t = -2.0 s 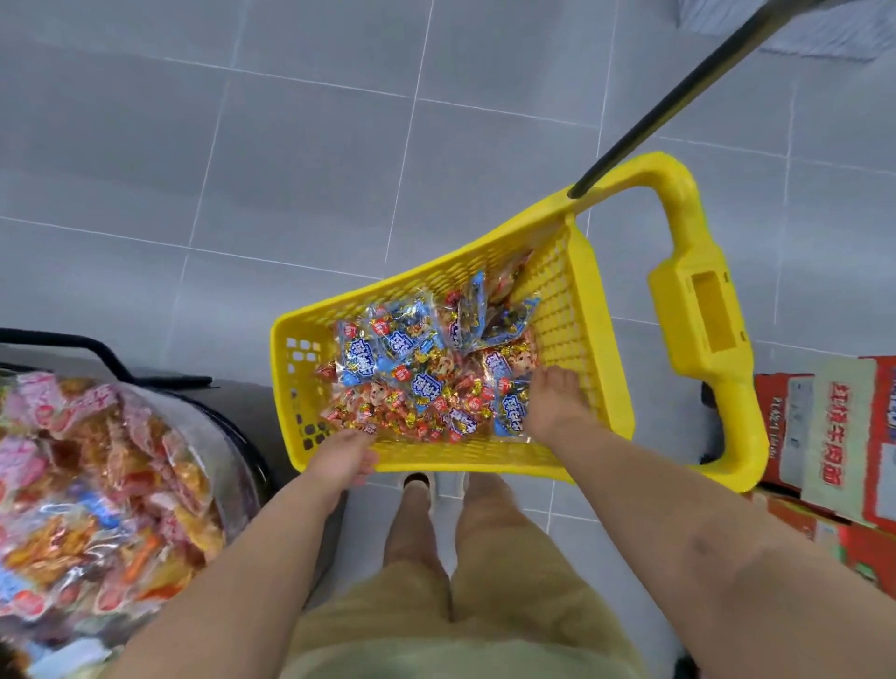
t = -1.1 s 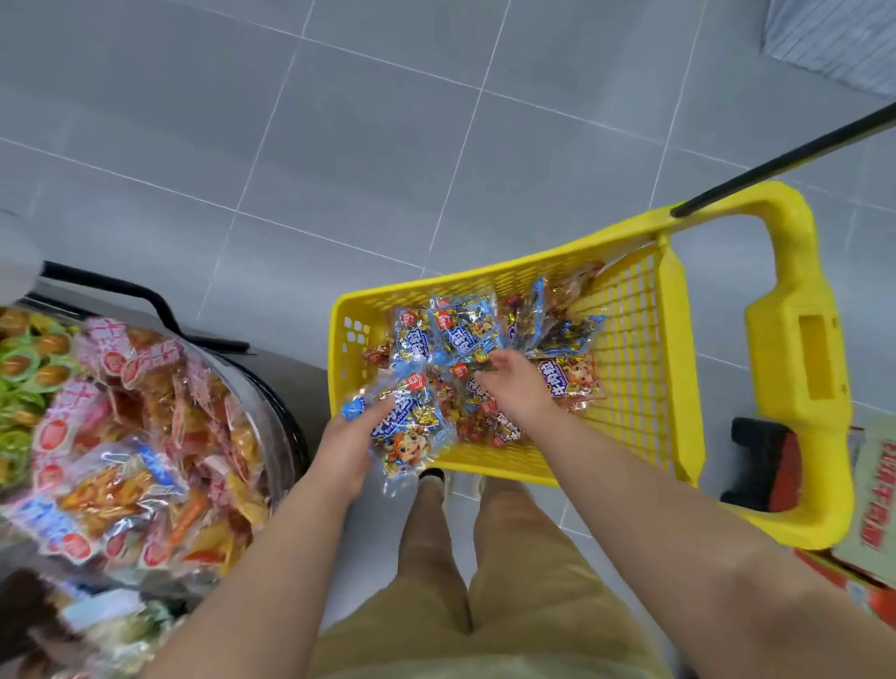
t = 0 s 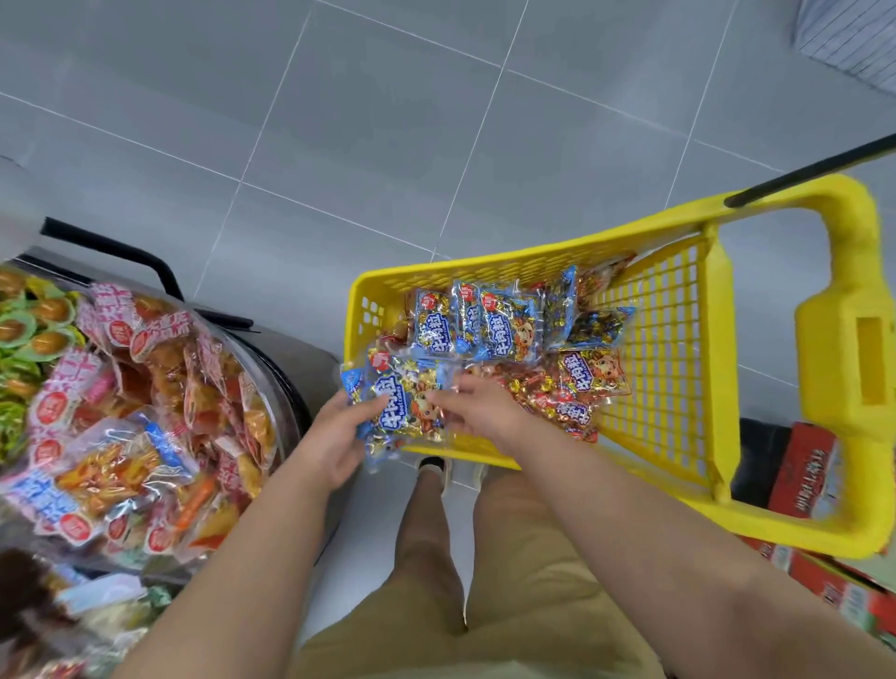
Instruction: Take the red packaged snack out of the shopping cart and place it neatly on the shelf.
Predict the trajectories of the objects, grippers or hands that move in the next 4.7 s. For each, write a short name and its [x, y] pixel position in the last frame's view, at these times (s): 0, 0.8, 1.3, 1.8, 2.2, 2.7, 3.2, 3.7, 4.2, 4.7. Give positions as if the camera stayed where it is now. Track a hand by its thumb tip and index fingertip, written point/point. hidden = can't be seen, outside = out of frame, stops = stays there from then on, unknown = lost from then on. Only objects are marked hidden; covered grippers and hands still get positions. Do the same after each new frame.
blue beef snack packet: [375, 424] [383, 446] [374, 455] hidden hidden hidden hidden hidden hidden hidden
blue beef snack packet: [409, 396] [401, 397] [387, 403] [285, 598] outside outside outside outside outside outside
blue beef snack packet: [508, 325] [489, 364] [492, 370] [313, 521] outside outside outside outside outside outside
left hand: [391, 400]/[398, 382] [383, 396]/[389, 387] [364, 413]/[370, 404] [238, 586]/[275, 562] outside outside outside outside outside outside
right hand: [425, 387]/[436, 396] [484, 359]/[514, 351] [496, 363]/[485, 370] [304, 494]/[306, 493] outside outside outside outside outside outside

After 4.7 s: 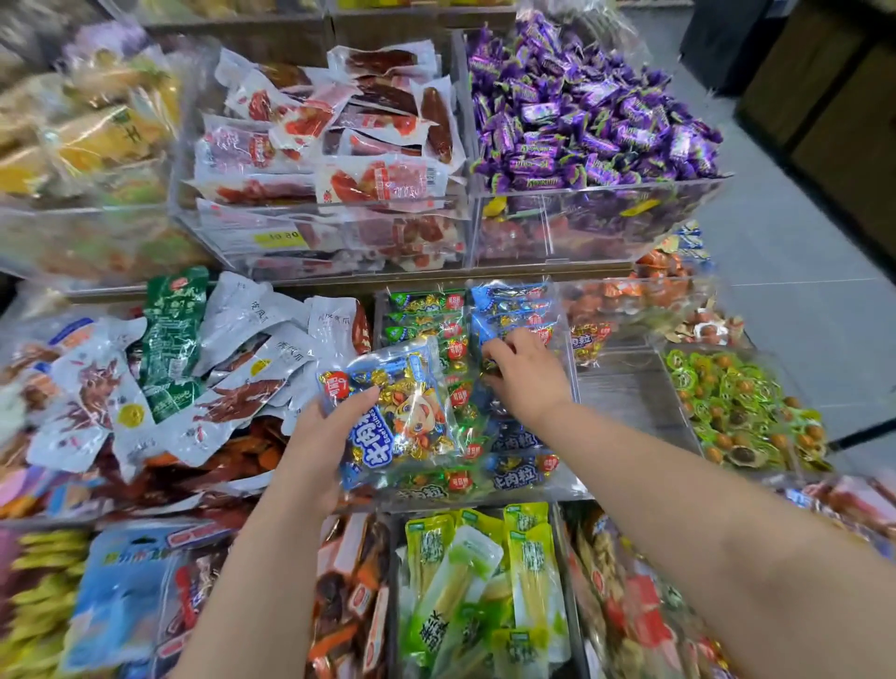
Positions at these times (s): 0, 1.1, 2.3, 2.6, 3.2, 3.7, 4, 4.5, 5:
blue beef snack packet: hidden [427, 405] [439, 398] [500, 386] [511, 387] [506, 388] [516, 397] [527, 403] hidden
blue beef snack packet: [391, 412] [527, 351] [518, 355] [515, 349] [510, 337] [510, 337] [510, 337] [510, 337] hidden
blue beef snack packet: [512, 343] hidden [512, 322] [512, 322] [512, 322] [512, 322] [512, 322] [512, 322] hidden
left hand: [380, 392]/[371, 389] [452, 377]/[408, 348] [419, 374]/[421, 360] [489, 367]/[486, 357] [497, 478]/[462, 376] [496, 474]/[470, 385] [494, 444]/[472, 398] [558, 666]/outside outside
right hand: [494, 377]/[489, 352] [529, 366]/[566, 339] [495, 373]/[499, 365] [509, 379]/[523, 356] [533, 403]/[521, 350] [528, 403]/[501, 335] [518, 418]/[508, 370] outside outside

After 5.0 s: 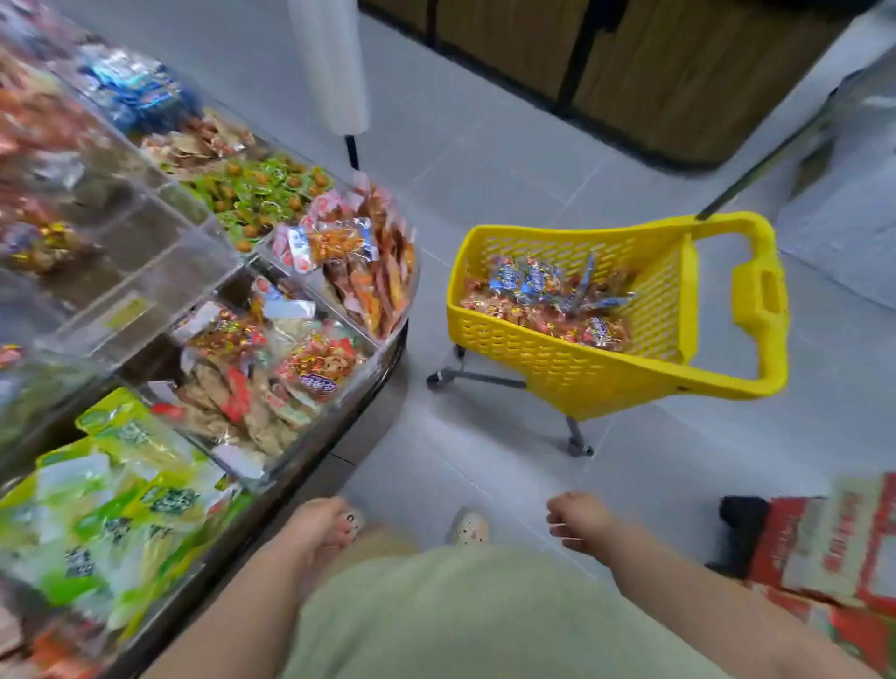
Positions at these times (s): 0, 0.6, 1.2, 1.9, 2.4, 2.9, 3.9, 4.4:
blue beef snack packet: [606, 301] [606, 301] [606, 301] [611, 302] [554, 290] [502, 302] [475, 303] [480, 296]
blue beef snack packet: [584, 280] [584, 280] [584, 280] [584, 280] [584, 280] [589, 280] [473, 291] [478, 285]
left hand: [341, 514]/[346, 519] [472, 352]/[470, 361] [504, 274]/[501, 284] [504, 301]/[497, 311] [544, 283]/[542, 279] [503, 284]/[498, 292] [475, 277]/[472, 286] [482, 272]/[478, 275]
right hand: [547, 511]/[547, 514] [609, 424]/[608, 426] [623, 299]/[620, 299] [616, 307]/[614, 313] [583, 276]/[580, 282] [594, 285]/[599, 286] [536, 281]/[560, 290] [540, 273]/[538, 287]

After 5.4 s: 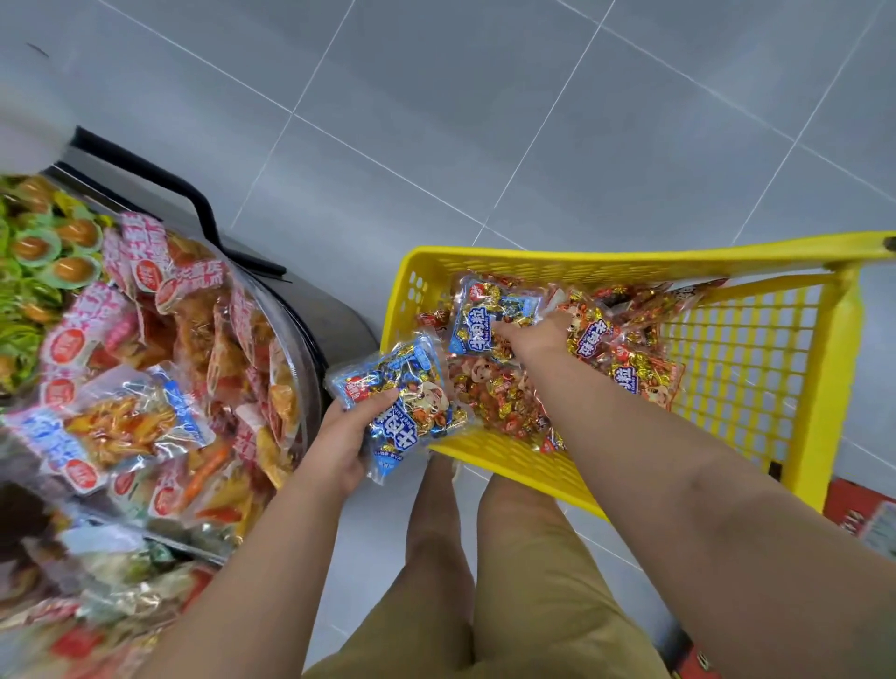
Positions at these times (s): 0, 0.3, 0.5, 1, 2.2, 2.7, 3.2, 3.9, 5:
blue beef snack packet: [400, 406] [391, 439] [368, 480] outside outside hidden hidden hidden hidden
blue beef snack packet: [493, 319] [514, 352] [520, 364] [289, 499] outside outside outside outside hidden
left hand: [398, 397]/[401, 383] [391, 418]/[391, 400] [374, 442]/[374, 429] outside/[189, 678] outside outside outside outside outside
right hand: [490, 318]/[556, 314] [510, 359]/[548, 339] [517, 382]/[555, 337] [275, 516]/[288, 490] outside outside outside outside outside

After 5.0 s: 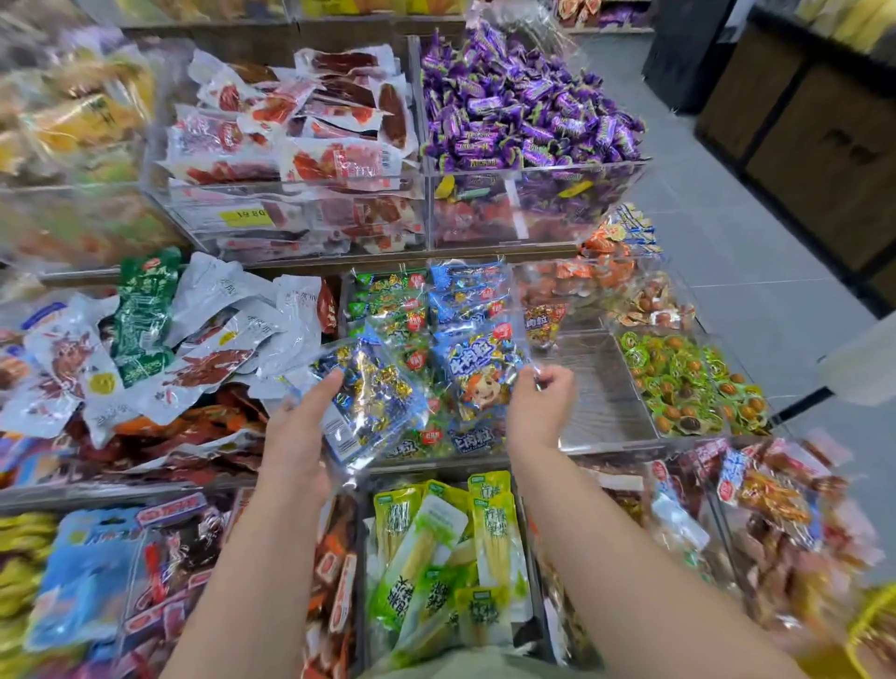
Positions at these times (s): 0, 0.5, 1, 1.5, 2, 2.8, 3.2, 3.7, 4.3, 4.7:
blue beef snack packet: hidden hidden hidden hidden [389, 378] [387, 386] [436, 408] [481, 398] [500, 398] [510, 368]
blue beef snack packet: [361, 395] [370, 395] [375, 394] [427, 403] [502, 395] [482, 394] [479, 370] hidden hidden hidden
blue beef snack packet: [479, 367] [477, 378] [479, 369] [475, 342] stops
left hand: [350, 366]/[330, 379] [359, 365]/[332, 378] [362, 359]/[331, 364] [436, 372]/[401, 369] [388, 340]/[378, 353] [382, 350]/[357, 370] [417, 388]/[413, 378] [462, 392]/[461, 373] [453, 382]/[457, 345] [470, 429]/[457, 352]
right hand: [524, 366]/[531, 375] [471, 423]/[483, 404] [464, 417]/[484, 397] [462, 401]/[472, 393] [525, 379]/[515, 369] [489, 420]/[488, 378] [487, 400]/[483, 352] [545, 348]/[535, 362] [531, 408]/[522, 365] [522, 393]/[542, 349]

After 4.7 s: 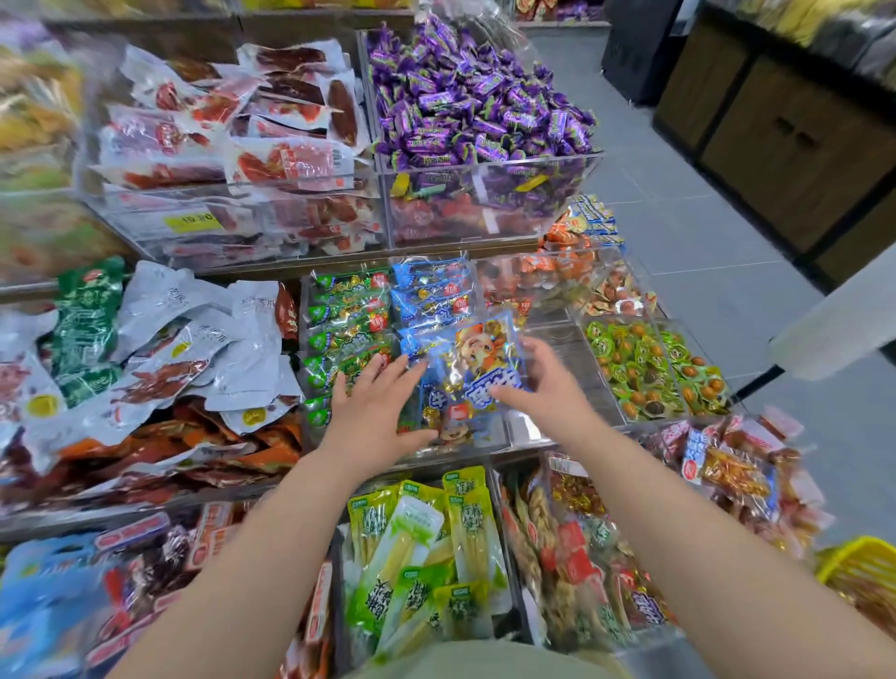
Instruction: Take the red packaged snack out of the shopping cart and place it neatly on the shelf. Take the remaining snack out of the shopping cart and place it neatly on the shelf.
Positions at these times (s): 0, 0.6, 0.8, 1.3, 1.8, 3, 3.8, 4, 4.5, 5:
blue beef snack packet: [476, 364] [452, 404] [448, 400] [444, 398] [448, 398] [453, 399] hidden hidden hidden hidden
left hand: [439, 428]/[423, 351] [405, 390]/[415, 378] [420, 408]/[421, 380] [422, 401]/[409, 398] [425, 421]/[399, 367] outside outside outside outside/[894, 652] outside
right hand: [488, 388]/[506, 344] [450, 416]/[426, 399] [454, 447]/[454, 386] [436, 410]/[421, 348] [431, 450]/[435, 367] outside outside outside outside outside

